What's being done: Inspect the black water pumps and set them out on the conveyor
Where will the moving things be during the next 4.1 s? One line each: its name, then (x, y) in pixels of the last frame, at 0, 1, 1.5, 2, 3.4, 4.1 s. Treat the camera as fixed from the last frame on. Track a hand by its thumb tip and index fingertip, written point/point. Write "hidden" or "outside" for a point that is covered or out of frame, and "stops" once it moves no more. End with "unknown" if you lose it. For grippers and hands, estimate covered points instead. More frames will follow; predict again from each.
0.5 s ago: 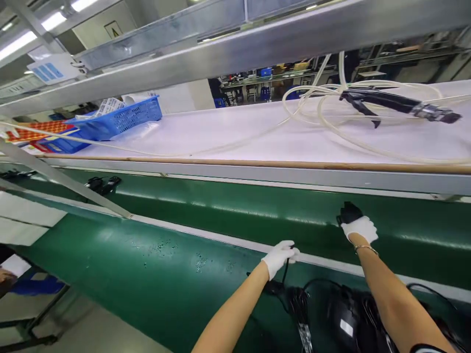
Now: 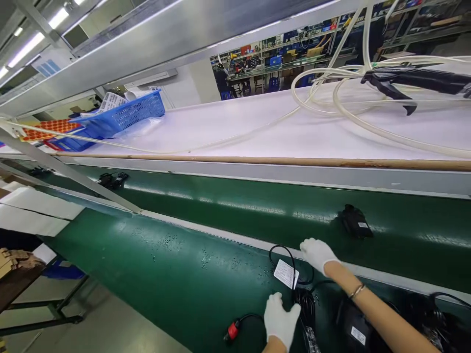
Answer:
black water pump with cord and adapter: (356, 223) (325, 215) (295, 216) (302, 215) (256, 215) (243, 210)
left hand: (291, 305)/(283, 297) (228, 310)/(238, 307) (192, 230)/(198, 232) (257, 197)/(255, 198) (183, 283)/(181, 280) (183, 283)/(181, 283)
right hand: (304, 247)/(306, 248) (321, 242)/(313, 219) (298, 228)/(300, 207) (272, 210)/(278, 204) (213, 191)/(222, 197) (205, 187)/(214, 197)

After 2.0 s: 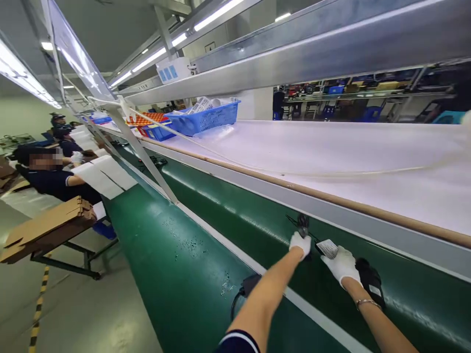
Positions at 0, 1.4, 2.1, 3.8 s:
black water pump with cord and adapter: (369, 281) (304, 256) (288, 243) (262, 220)
left hand: (310, 234)/(305, 234) (199, 298)/(197, 292) (199, 298)/(196, 295) (217, 297)/(214, 282)
right hand: (323, 256)/(331, 251) (259, 209)/(267, 219) (251, 201)/(259, 215) outside

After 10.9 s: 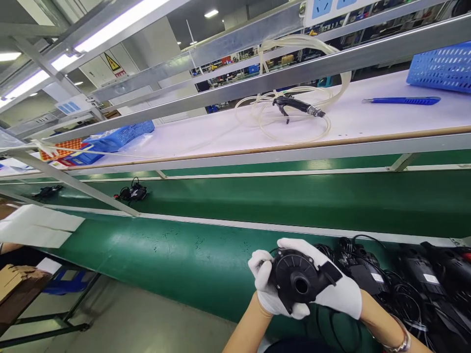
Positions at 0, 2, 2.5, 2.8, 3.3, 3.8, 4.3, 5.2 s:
black water pump with cord and adapter: (297, 278) (305, 279) (317, 281) (318, 235) (318, 194) (342, 191) (334, 196) (316, 198)
left hand: (303, 312)/(269, 266) (322, 318)/(278, 267) unknown
right hand: (291, 288)/(283, 245) (301, 298)/(288, 250) (315, 289)/(299, 250) unknown

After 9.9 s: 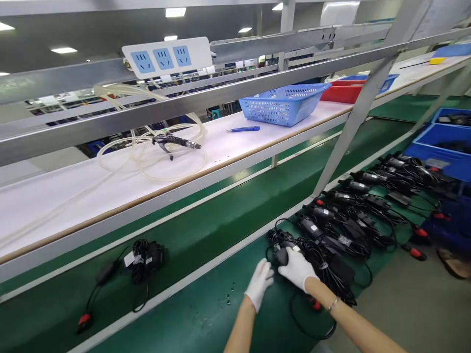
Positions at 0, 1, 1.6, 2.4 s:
black water pump with cord and adapter: (309, 227) (309, 227) (297, 219) (391, 135)
left hand: (270, 262)/(268, 259) (199, 277)/(202, 270) (244, 276)/(235, 280) (295, 204)/(299, 199)
right hand: (282, 268)/(285, 253) (284, 298)/(282, 293) (288, 229)/(285, 228) (316, 212)/(301, 195)

